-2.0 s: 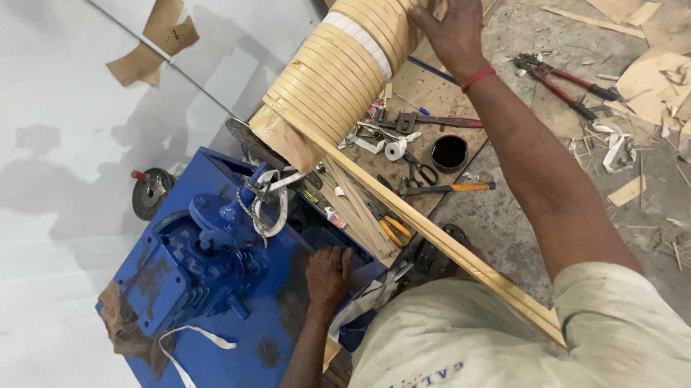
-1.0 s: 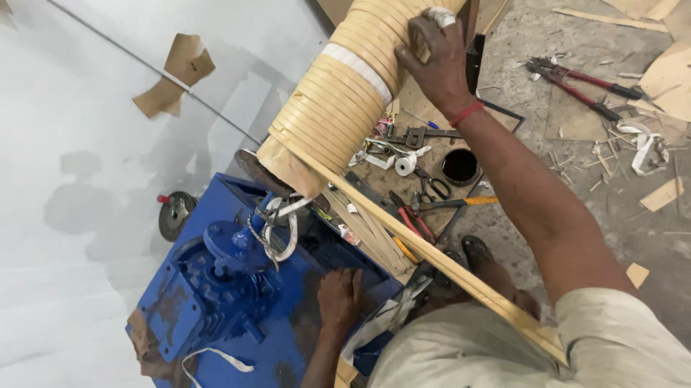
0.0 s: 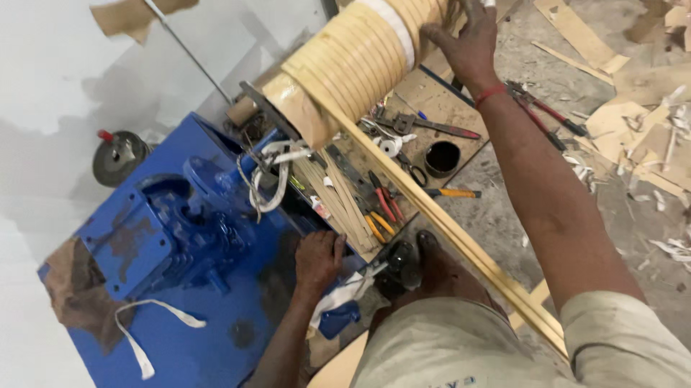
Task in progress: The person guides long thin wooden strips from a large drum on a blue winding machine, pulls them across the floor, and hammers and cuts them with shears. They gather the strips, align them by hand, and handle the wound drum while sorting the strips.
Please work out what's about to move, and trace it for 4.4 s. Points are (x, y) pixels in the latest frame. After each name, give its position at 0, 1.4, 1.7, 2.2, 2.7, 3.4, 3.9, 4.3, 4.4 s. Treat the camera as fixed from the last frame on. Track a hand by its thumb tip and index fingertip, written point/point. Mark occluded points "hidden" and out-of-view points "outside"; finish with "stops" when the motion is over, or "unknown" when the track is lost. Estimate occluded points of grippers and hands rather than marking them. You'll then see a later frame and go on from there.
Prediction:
large drum wound with tan strips: (367, 43) (370, 47) (372, 47) (378, 40) (382, 29) stops
right hand: (424, 29)/outside (396, 57)/(419, 13) (393, 59)/(415, 19) (389, 61)/(409, 25) (390, 62)/(405, 30) (375, 76)/(402, 26) (357, 92)/(396, 35) (350, 98)/(363, 63) (349, 98)/(364, 64)

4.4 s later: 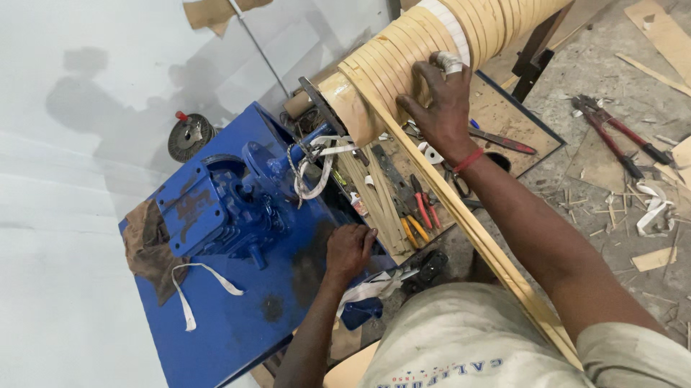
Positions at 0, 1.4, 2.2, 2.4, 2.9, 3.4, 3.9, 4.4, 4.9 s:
bundle of long thin tan strips: (464, 216) (476, 240) outside stops
left hand: (375, 232)/(369, 235) (392, 237)/(375, 240) outside outside outside outside unknown
right hand: (401, 101)/(419, 69) (432, 184)/(438, 147) outside outside outside outside outside unknown

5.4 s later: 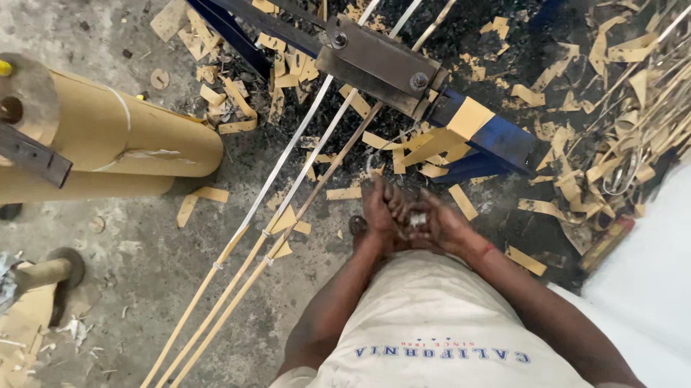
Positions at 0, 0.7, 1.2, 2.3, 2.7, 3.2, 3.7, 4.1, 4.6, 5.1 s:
metal spanner: hidden (400, 138) (405, 134) (461, 96) (450, 83) (450, 80) (447, 83) (445, 104) (394, 114) (384, 48)
left hand: (368, 176)/(381, 199) (346, 225)/(352, 226) (356, 238)/(364, 239) (440, 67)/(433, 68) (434, 61)/(428, 62) (424, 65)/(424, 65) (427, 64)/(424, 67) (426, 70)/(427, 67) (403, 130)/(399, 140) (304, 173)/(303, 172)
right hand: (422, 197)/(411, 209) (406, 111)/(400, 115) (412, 105)/(403, 116) (496, 85)/(483, 93) (479, 88)/(466, 97) (482, 92)/(469, 98) (476, 93)/(464, 102) (466, 115)/(453, 120) (388, 67)/(379, 77) (357, 49)/(360, 48)

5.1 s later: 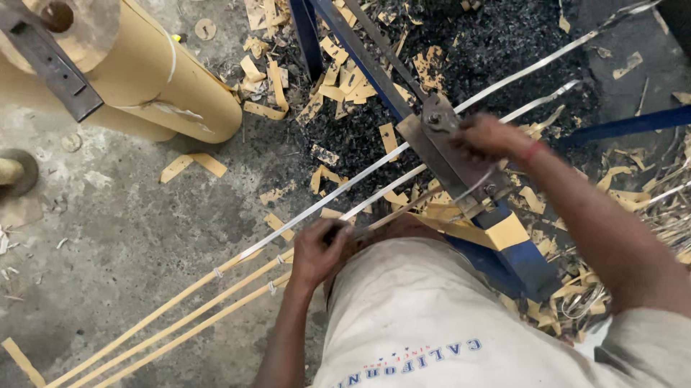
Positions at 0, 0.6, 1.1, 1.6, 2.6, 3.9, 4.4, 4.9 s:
metal spanner: (464, 138) (523, 134) (541, 201) (538, 233) (514, 235) (418, 224) hidden hidden
left hand: (353, 223)/(350, 219) (446, 120)/(456, 113) (430, 111)/(441, 104) (444, 98)/(434, 97) (425, 102)/(423, 97) (421, 107)/(414, 93) (386, 229)/(380, 202) outside
right hand: (441, 127)/(443, 126) (626, 121)/(613, 118) (630, 165)/(612, 174) (611, 191)/(591, 209) (578, 195)/(556, 225) (426, 230)/(421, 226) (378, 230)/(369, 211) outside

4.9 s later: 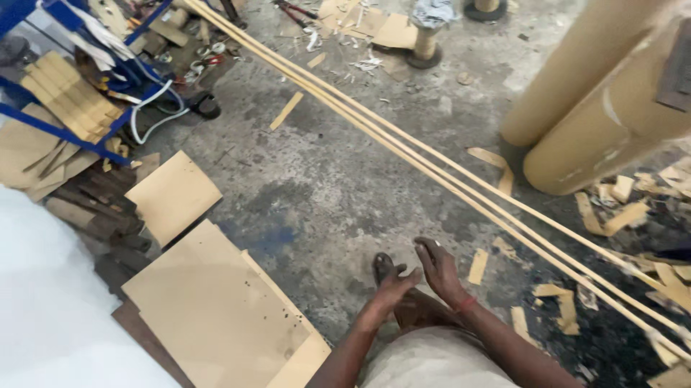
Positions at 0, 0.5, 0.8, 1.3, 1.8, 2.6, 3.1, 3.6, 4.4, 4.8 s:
bundle of long thin tan strips: (432, 167) (432, 167) (432, 167) outside outside outside stops
left hand: (418, 271)/(402, 262) (194, 291)/(197, 305) (193, 233)/(196, 246) (110, 95)/(116, 101) (111, 31)/(119, 36) outside outside outside outside outside
right hand: (425, 247)/(423, 240) (235, 119)/(235, 122) (177, 64)/(179, 62) outside outside outside outside outside outside outside

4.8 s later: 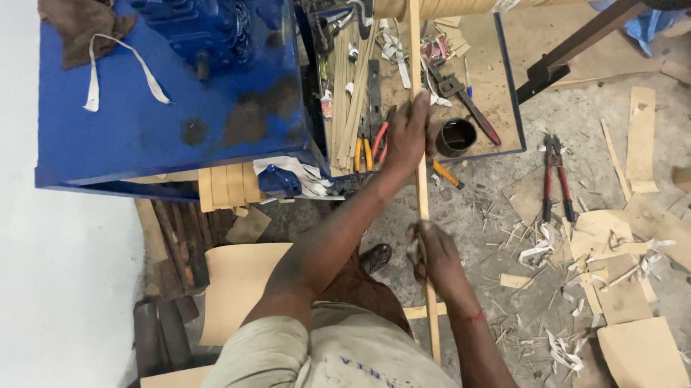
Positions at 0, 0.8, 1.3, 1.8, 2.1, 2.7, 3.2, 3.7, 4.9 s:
bundle of long thin tan strips: (423, 194) (432, 147) (438, 179) (455, 159) (449, 151) (456, 166) (441, 158) (429, 147) (411, 160)
hammer with orange and black handle: (438, 169) (438, 169) (438, 169) (426, 142) (541, 53) (539, 15) outside (405, 108) (386, 130)
left hand: (424, 103)/(429, 130) (429, 47)/(438, 89) (432, 97)/(444, 122) (447, 103)/(455, 126) (444, 95)/(456, 118) (447, 96)/(459, 123) (436, 91)/(443, 121) (428, 97)/(433, 122) outside/(416, 32)
right hand: (428, 226)/(412, 240) (435, 139)/(422, 167) (444, 152)/(428, 161) (451, 137)/(442, 147) (548, 41)/(533, 69) unknown

